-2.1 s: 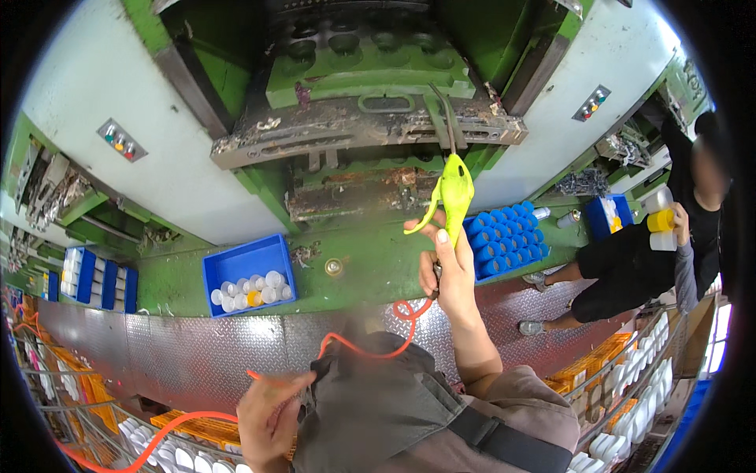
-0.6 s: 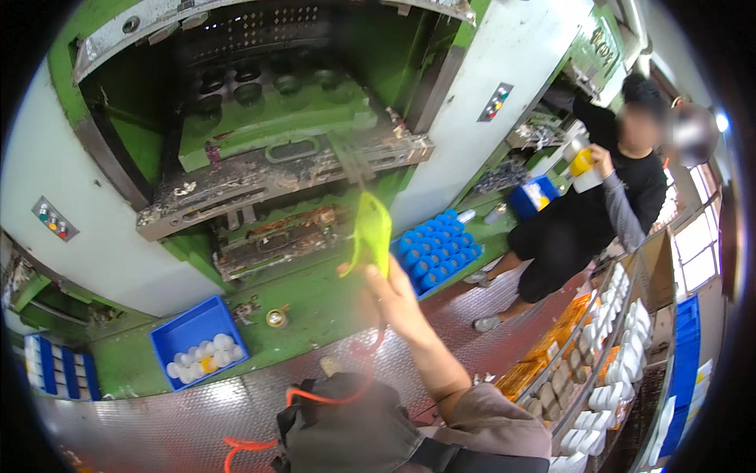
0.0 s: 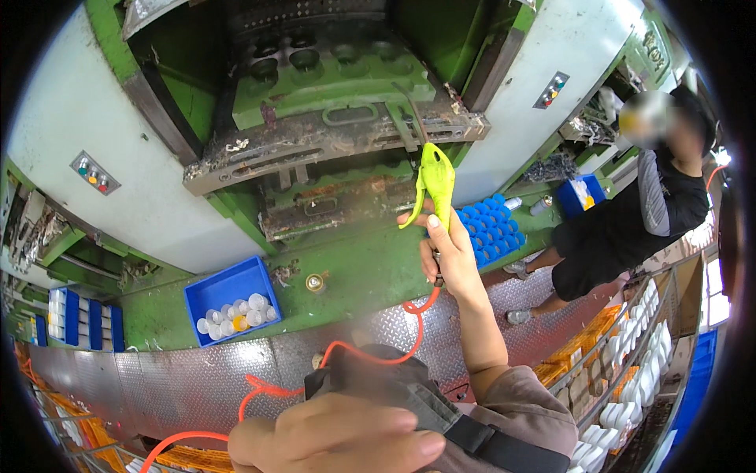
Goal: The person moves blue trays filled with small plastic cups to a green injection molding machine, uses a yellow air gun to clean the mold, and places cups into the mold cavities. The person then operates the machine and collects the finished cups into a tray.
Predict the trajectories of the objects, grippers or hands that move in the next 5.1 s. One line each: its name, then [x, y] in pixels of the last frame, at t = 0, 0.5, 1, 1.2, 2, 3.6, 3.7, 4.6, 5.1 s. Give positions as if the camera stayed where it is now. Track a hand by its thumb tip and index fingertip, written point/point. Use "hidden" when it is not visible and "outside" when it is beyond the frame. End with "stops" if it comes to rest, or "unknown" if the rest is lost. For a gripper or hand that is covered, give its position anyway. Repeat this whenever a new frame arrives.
yellow air gun with orange hose: [437, 180] [447, 196] [453, 202] [442, 201] [418, 211] [472, 139] [474, 130] [447, 138] [449, 118]
left hand: [432, 453]/[421, 458] [458, 425]/[486, 417] [312, 376]/[294, 330] [242, 392]/[220, 331] unknown
right hand: [434, 216]/[422, 198] [444, 232]/[431, 216] [448, 232]/[436, 221] [439, 229]/[426, 219] [417, 241]/[403, 231] [461, 176]/[443, 162] [465, 168]/[446, 154] [453, 168]/[447, 168] [449, 146]/[458, 152]

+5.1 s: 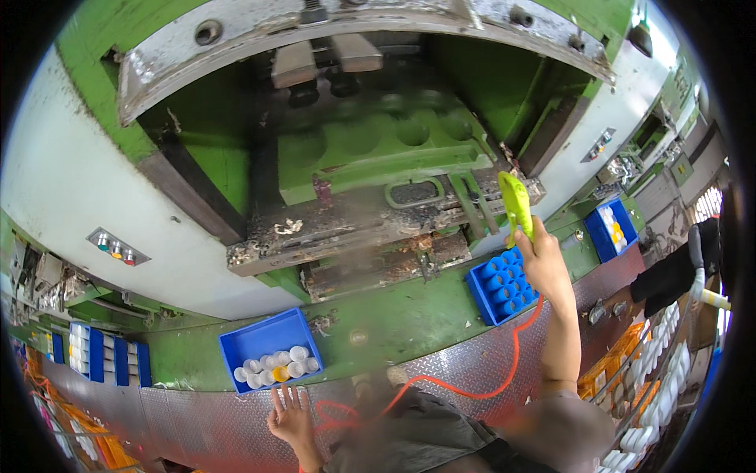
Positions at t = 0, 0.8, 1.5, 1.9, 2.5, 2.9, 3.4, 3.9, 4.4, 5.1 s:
yellow air gun with orange hose: [516, 200] [432, 212] [423, 222] [425, 221] [357, 237] [354, 242] [358, 241] [378, 222] [378, 228] [444, 218]
left hand: [271, 411]/[271, 387] [266, 390]/[272, 369] [268, 394]/[271, 373] [272, 391]/[276, 371] [262, 379]/[269, 362] [259, 380]/[265, 362] [267, 378]/[274, 361] [259, 374]/[268, 359] [256, 372]/[264, 356] [271, 376]/[276, 359]
right hand: [517, 233]/[522, 235] [442, 253]/[454, 241] [434, 261]/[446, 248] [434, 260]/[447, 249] [368, 279]/[384, 263] [364, 283]/[379, 272] [363, 287]/[378, 269] [377, 268]/[395, 255] [379, 268]/[396, 263] [446, 251]/[460, 245]

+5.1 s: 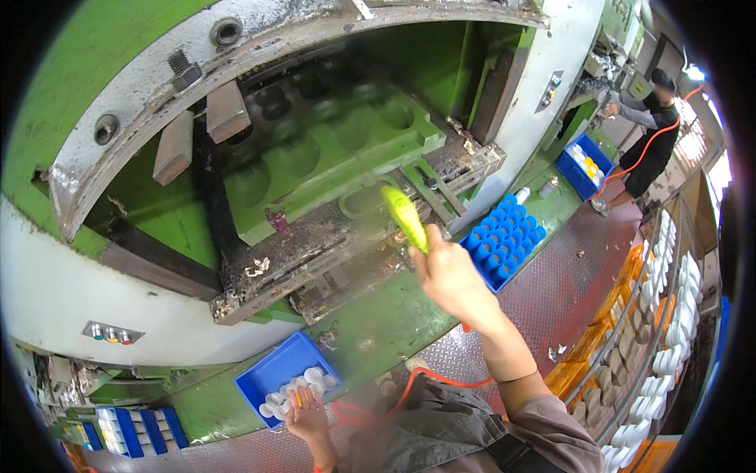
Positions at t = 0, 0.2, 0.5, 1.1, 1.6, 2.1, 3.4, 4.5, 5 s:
yellow air gun with orange hose: [405, 215] [441, 179] [358, 196] [303, 207] [330, 171] [439, 136] [302, 124] [276, 104] [300, 94]
left hand: [291, 406]/[292, 389] [329, 395]/[323, 383] [346, 391]/[342, 380] [330, 402]/[327, 392] [331, 400]/[329, 390] [338, 400]/[331, 387] [391, 459]/[389, 452] outside outside
right hand: [416, 248]/[429, 237] [441, 211]/[453, 207] [375, 219]/[390, 207] [318, 233]/[337, 221] [343, 208]/[361, 194] [443, 155]/[452, 169] [304, 148]/[314, 152] [284, 114]/[289, 116] [288, 111]/[306, 113]

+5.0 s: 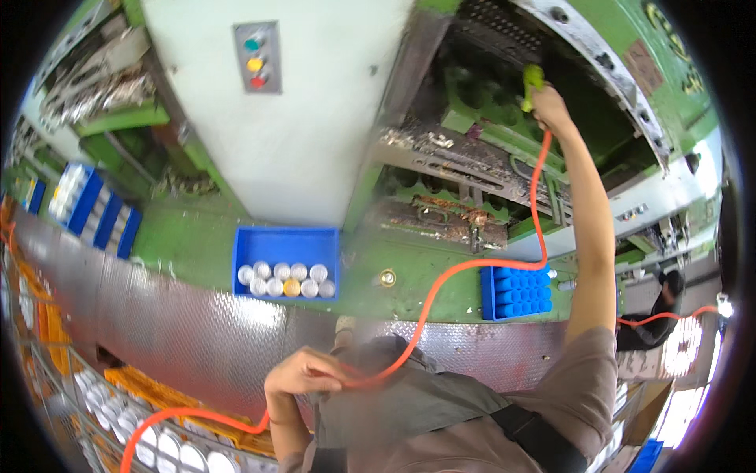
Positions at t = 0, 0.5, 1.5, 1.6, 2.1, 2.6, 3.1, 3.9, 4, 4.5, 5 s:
yellow air gun with orange hose: [533, 83] [528, 187] [178, 265] [198, 265] [208, 265] stops
translucent white plastic cup: [327, 289] [327, 289] [327, 289] [327, 289] [327, 289] [327, 289] [329, 290] [332, 293] [332, 294] [329, 293] [336, 302]
left hand: [341, 388]/[348, 381] [347, 401]/[346, 385] [195, 299]/[196, 301] [197, 291]/[193, 289] [258, 275]/[253, 276] [262, 276]/[261, 279] [273, 280]/[270, 279] [305, 312]/[309, 296] [305, 312]/[309, 298] [304, 307]/[305, 299] [290, 305]/[295, 301]
right hand: [527, 85]/[530, 96] [522, 228]/[509, 220] [314, 328]/[316, 325] [320, 331]/[322, 328] [309, 280]/[312, 278] [296, 278]/[305, 285] [312, 280]/[319, 282] [332, 311]/[332, 301] [332, 311]/[332, 302] [325, 308]/[331, 303] [341, 322]/[342, 313]

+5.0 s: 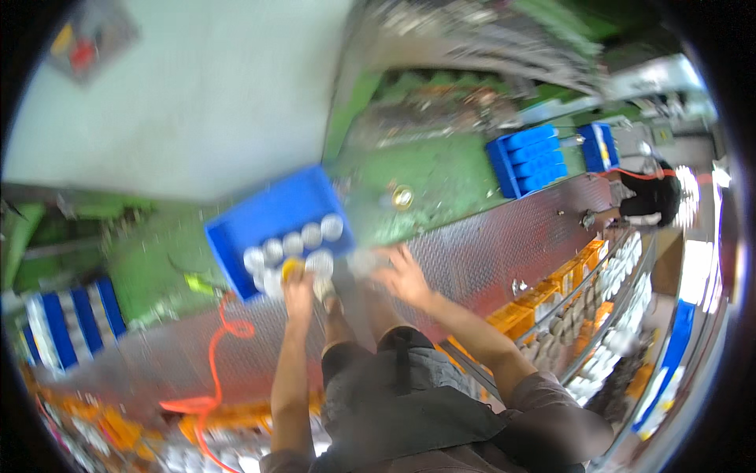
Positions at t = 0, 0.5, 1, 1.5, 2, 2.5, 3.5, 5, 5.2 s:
yellow plastic cup: [292, 271] [333, 272] [418, 236] [427, 224] [412, 250] [475, 207] [567, 254] [568, 218] [609, 186]
translucent white plastic cup: [366, 263] [505, 324] [591, 217] outside outside outside [537, 239] outside hidden
translucent white plastic cup: [319, 265] [363, 263] [445, 226] [461, 216] [446, 233] [516, 202] [542, 246] [542, 9] [531, 186]
white plastic cup: [273, 283] [311, 293] [395, 268] [395, 264] [378, 295] [417, 266] [520, 281] [488, 264] [551, 206]
left hand: [309, 281]/[312, 274] [348, 279]/[350, 271] [420, 252]/[424, 239] [429, 246]/[434, 230] [420, 266]/[421, 249] [456, 245]/[464, 226] [522, 291]/[532, 233] [511, 256]/[515, 219] [552, 227]/[564, 179]
right hand: [381, 280]/[378, 271] [518, 347]/[513, 343] [580, 248]/[570, 196] [563, 9]/outside outside outside [524, 265]/[500, 219] [570, 21]/outside [520, 198]/[511, 160]

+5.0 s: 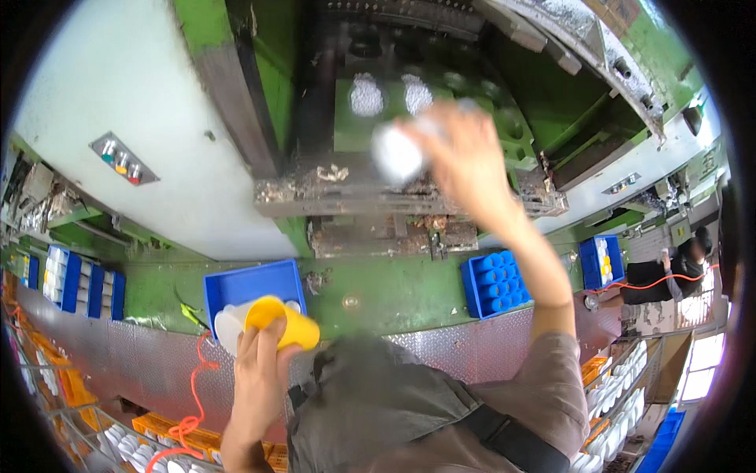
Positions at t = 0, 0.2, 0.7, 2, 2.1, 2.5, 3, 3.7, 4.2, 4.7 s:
yellow plastic cup: [281, 324] [308, 309] [359, 326] [485, 111] [481, 108] [465, 80] [445, 291] [535, 132] [517, 105] [491, 88]
translucent white plastic cup: [455, 115] hidden hidden [532, 103] [527, 88] [507, 57] [542, 105] [577, 170] [566, 107] [545, 92]
translucent white plastic cup: [400, 151] [362, 308] hidden [499, 110] [495, 104] hidden hidden hidden hidden hidden
white plastic cup: [234, 328] [254, 310] [314, 317] [266, 326] [260, 330] [270, 319] [409, 271] [527, 126] [509, 105] [479, 86]
left hand: [295, 345]/[281, 320] [322, 337]/[315, 304] [371, 365]/[382, 337] [291, 352]/[313, 331] [288, 355]/[307, 333] [291, 347]/[313, 328] [446, 341]/[480, 323] [365, 311]/[373, 288] [297, 333]/[289, 312] [301, 342]/[289, 320]
right hand: [443, 152]/[405, 126] [383, 318]/[362, 287] [362, 359]/[347, 301] [501, 114]/[487, 95] [494, 104]/[480, 93] [466, 71]/[467, 61] [450, 314]/[430, 255] [548, 155]/[549, 128] [525, 101]/[521, 92] [509, 90]/[495, 74]

